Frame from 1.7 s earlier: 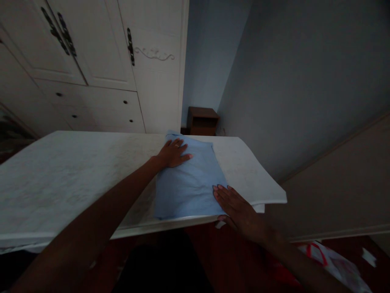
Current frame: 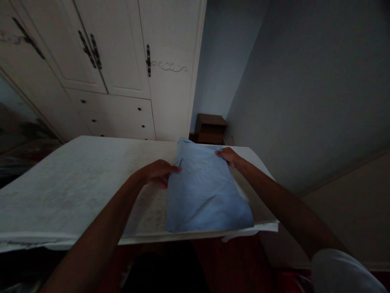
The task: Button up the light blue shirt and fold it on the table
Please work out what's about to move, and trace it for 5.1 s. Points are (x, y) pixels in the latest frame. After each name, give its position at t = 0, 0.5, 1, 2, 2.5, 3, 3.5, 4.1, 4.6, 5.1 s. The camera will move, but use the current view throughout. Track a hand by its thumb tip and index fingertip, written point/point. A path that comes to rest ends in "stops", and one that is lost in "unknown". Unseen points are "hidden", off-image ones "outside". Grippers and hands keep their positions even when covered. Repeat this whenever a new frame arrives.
folded light blue shirt: (204, 186) (206, 185) (206, 185) (235, 183) (243, 179) stops
left hand: (183, 169)/(176, 177) (183, 208)/(172, 199) (186, 213)/(183, 219) (225, 212)/(223, 207) (243, 204)/(233, 201) (241, 191)/(234, 175) (253, 217)/(248, 193) (254, 221)/(249, 194) (252, 219)/(248, 194) (253, 217)/(248, 194)
right hand: (214, 154)/(216, 155) (215, 153)/(216, 155) (211, 154)/(210, 156) (235, 154)/(236, 151) (241, 152)/(243, 150) (245, 143)/(245, 141) (214, 147)/(215, 141) (215, 147)/(215, 143) (219, 147)/(220, 140) (252, 192)/(248, 177)

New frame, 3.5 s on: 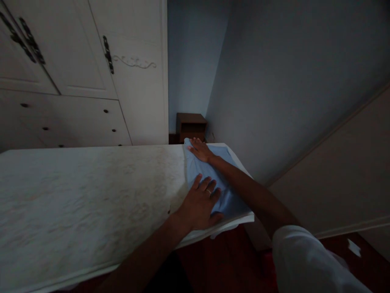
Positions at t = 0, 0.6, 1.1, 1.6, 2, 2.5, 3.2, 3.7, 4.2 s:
left hand: (226, 217)/(221, 192) (227, 221)/(222, 193) (226, 219)/(222, 193) (226, 217)/(221, 193) (222, 212)/(220, 192) (203, 220)/(201, 190) (92, 210)/(103, 203) (83, 225)/(95, 225) (77, 237)/(70, 254)
right hand: (187, 147)/(190, 140) (189, 147)/(190, 142) (191, 146)/(193, 139) (226, 189)/(222, 174) (234, 191)/(231, 175) (241, 190)/(240, 175) (141, 209)/(143, 207) (139, 216)/(138, 216) (139, 214)/(139, 217)

